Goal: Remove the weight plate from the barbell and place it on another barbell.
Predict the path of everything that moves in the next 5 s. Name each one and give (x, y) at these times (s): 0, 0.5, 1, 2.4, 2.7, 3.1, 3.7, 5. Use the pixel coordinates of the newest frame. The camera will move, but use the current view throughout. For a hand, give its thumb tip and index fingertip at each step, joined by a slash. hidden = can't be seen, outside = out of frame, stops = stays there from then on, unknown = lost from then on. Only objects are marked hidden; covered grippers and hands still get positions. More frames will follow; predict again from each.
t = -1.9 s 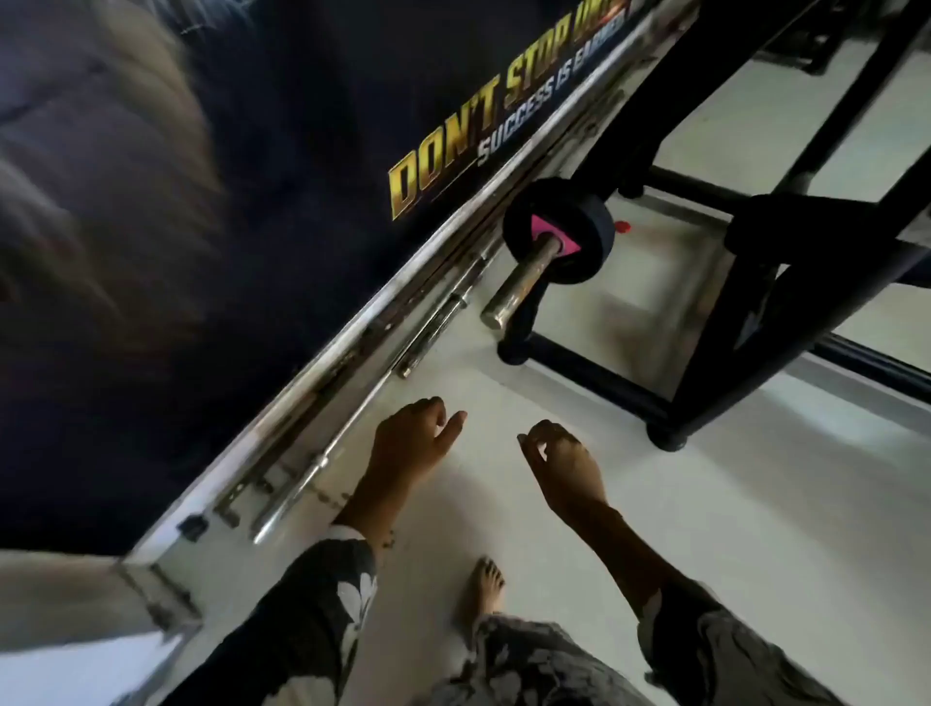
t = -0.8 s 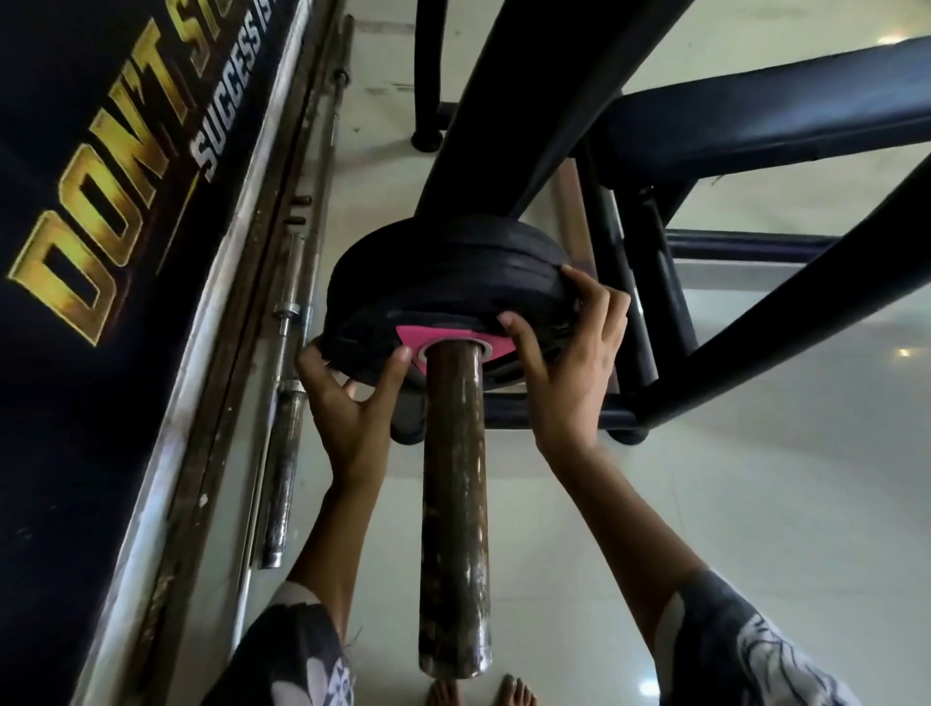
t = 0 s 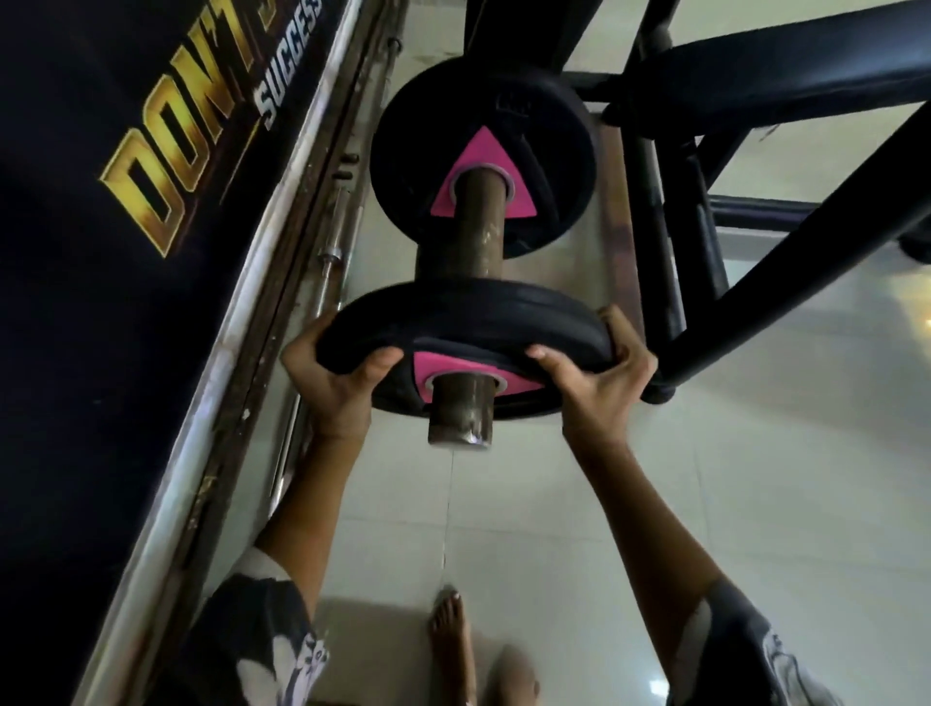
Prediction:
black weight plate with pink triangle: (465, 364) outside hidden hidden hidden hidden hidden hidden
left hand: (385, 326)/(359, 279) outside unknown
right hand: (526, 334)/(563, 345) outside unknown

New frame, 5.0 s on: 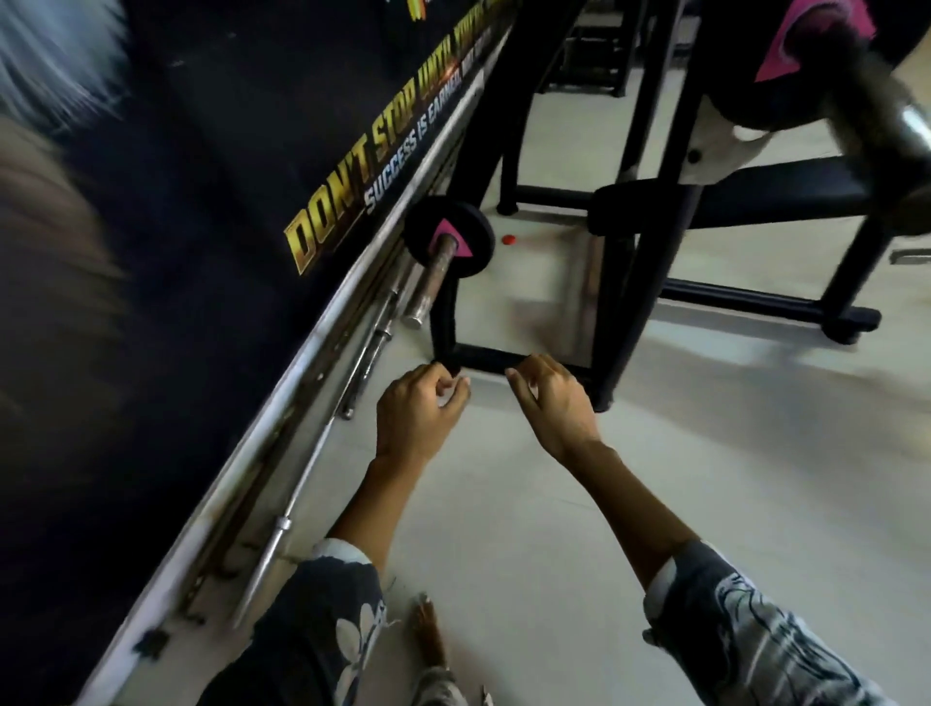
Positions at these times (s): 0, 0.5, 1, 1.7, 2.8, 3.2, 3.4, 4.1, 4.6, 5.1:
black weight plate with pink triangle: (448, 239) (448, 239) (447, 234) (424, 273) (838, 343) outside outside (881, 93) (830, 38) (824, 26)
left hand: (463, 377)/(448, 389) (395, 259)/(392, 267) (427, 222)/(417, 213) (400, 248)/(393, 241) (812, 252)/(749, 275) outside/(877, 150) outside/(847, 145) (868, 7)/(802, 57) outside outside
right hand: (509, 368)/(519, 380) (456, 236)/(461, 242) (460, 212)/(476, 218) (441, 262)/(461, 279) outside outside outside outside outside outside

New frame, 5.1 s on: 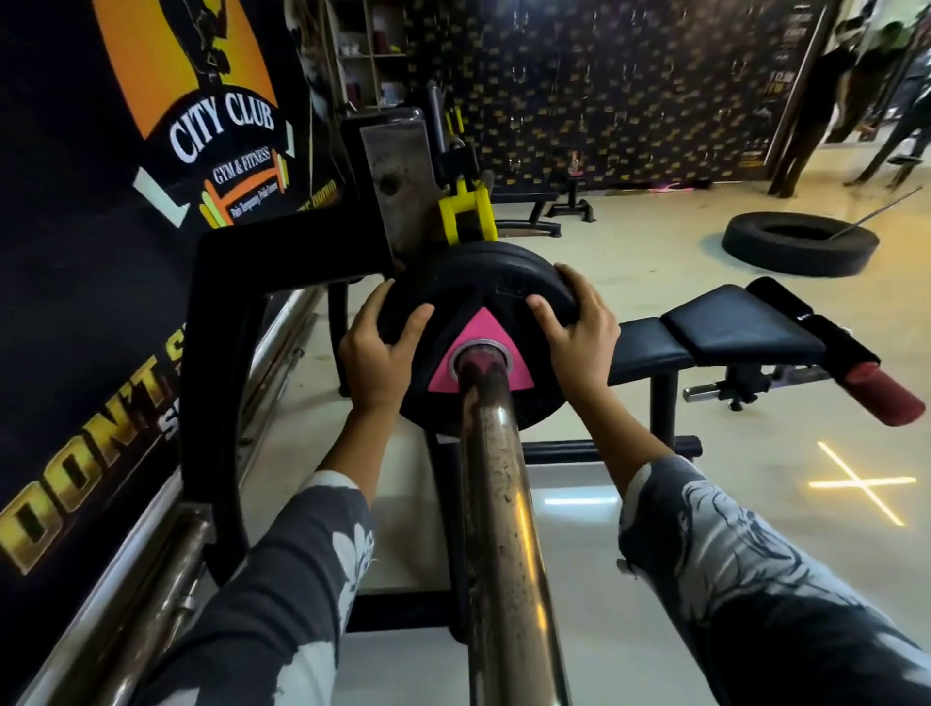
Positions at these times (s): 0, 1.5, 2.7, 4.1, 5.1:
black weight plate with pink triangle: (480, 351) outside hidden hidden hidden

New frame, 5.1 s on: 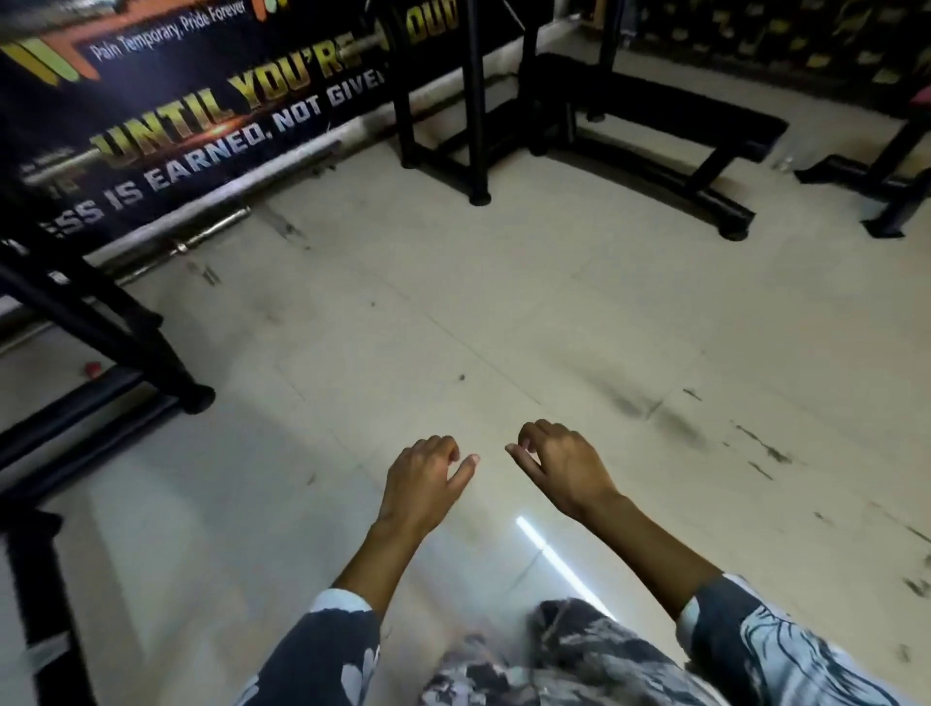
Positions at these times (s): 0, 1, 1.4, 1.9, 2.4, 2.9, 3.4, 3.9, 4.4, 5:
black weight plate with pink triangle: hidden (21, 184) (21, 184) (21, 184) (21, 184) (22, 181) (28, 180) (57, 167) (127, 102) outside
left hand: (473, 453)/(452, 460) (360, 110)/(353, 123) (298, 80)/(295, 93) (190, 71)/(190, 84) (86, 95)/(92, 105) (28, 172)/(15, 187) (24, 165)/(19, 174) (40, 153)/(39, 152) (117, 91)/(118, 98) outside
right hand: (512, 442)/(527, 446) (375, 97)/(383, 106) (311, 70)/(318, 76) (201, 66)/(208, 73) (91, 91)/(95, 96) (7, 148)/outside (7, 153)/(2, 158) (35, 140)/(33, 148) (101, 67)/(111, 92) outside

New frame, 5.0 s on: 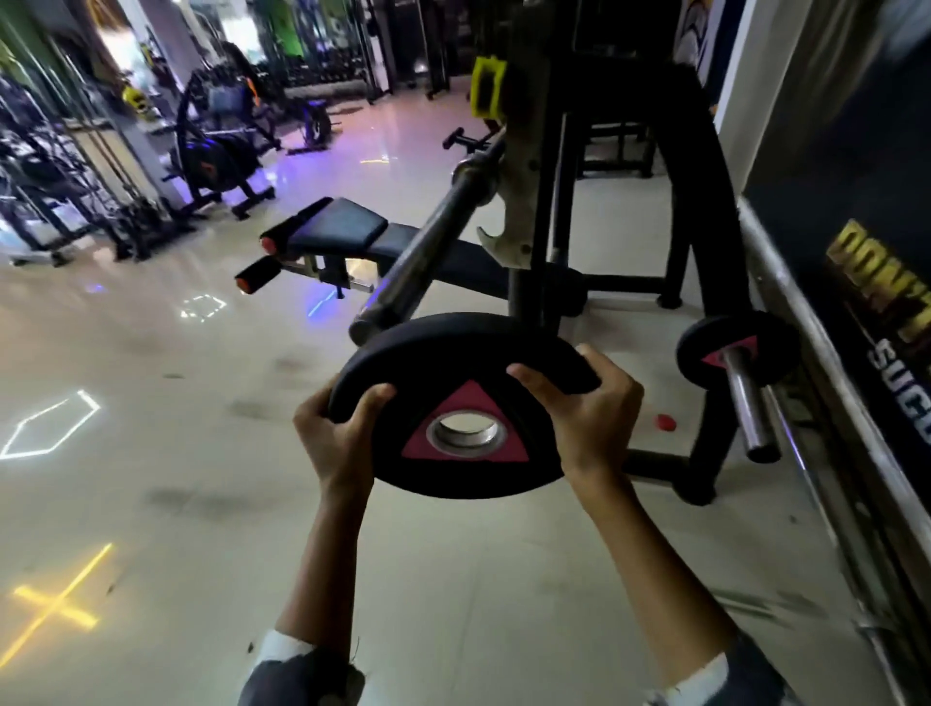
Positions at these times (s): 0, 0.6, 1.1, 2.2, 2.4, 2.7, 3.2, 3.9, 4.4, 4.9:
black weight plate with pink triangle: (465, 416) (383, 352) (415, 327) (491, 208) (490, 207) (492, 203) (497, 173) stops
left hand: (385, 387)/(384, 402) (278, 299)/(281, 319) (316, 267)/(308, 292) (433, 146)/(431, 170) (432, 144)/(429, 166) (433, 154)/(422, 161) (385, 249)/(375, 234) (445, 503)/(450, 490) (740, 480)/(721, 473) (715, 354)/(689, 343)
right hand: (516, 363)/(564, 396) (363, 292)/(424, 333) (392, 259)/(435, 288) (496, 140)/(515, 167) (495, 139)/(515, 165) (502, 147)/(524, 155) (447, 264)/(467, 259) (492, 528)/(513, 532) (811, 505)/(818, 525) (786, 362)/(806, 360)

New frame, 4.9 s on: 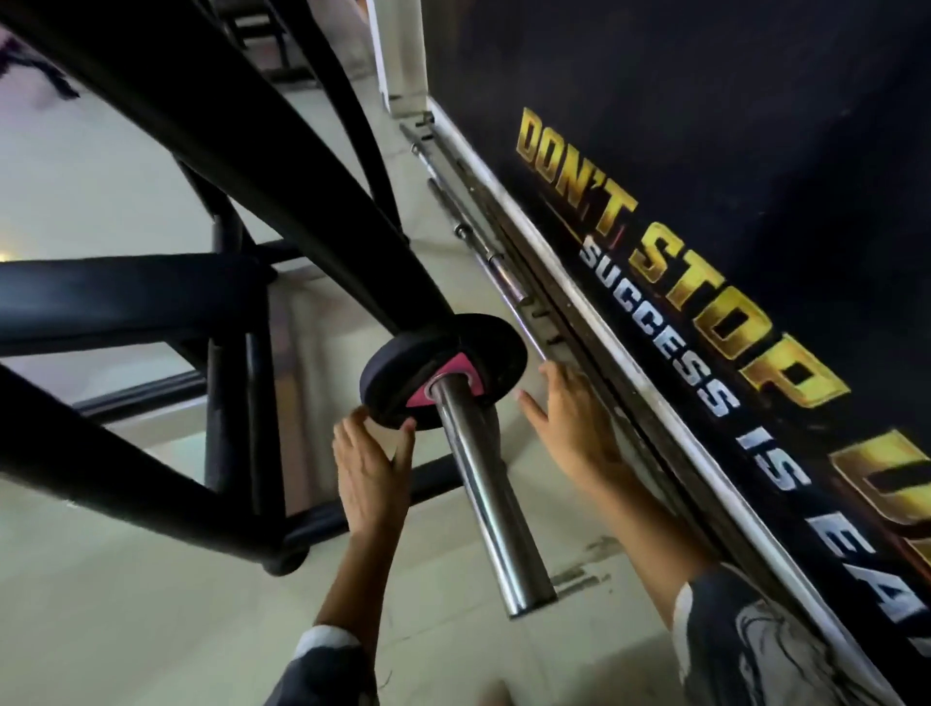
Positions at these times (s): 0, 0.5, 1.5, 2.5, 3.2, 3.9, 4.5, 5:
black weight plate with pink triangle: (445, 374) (447, 372) outside hidden hidden hidden hidden hidden
left hand: (413, 420)/(371, 408) (414, 371)/(405, 360) outside unknown
right hand: (516, 392)/(540, 373) (479, 346)/(494, 335) outside unknown

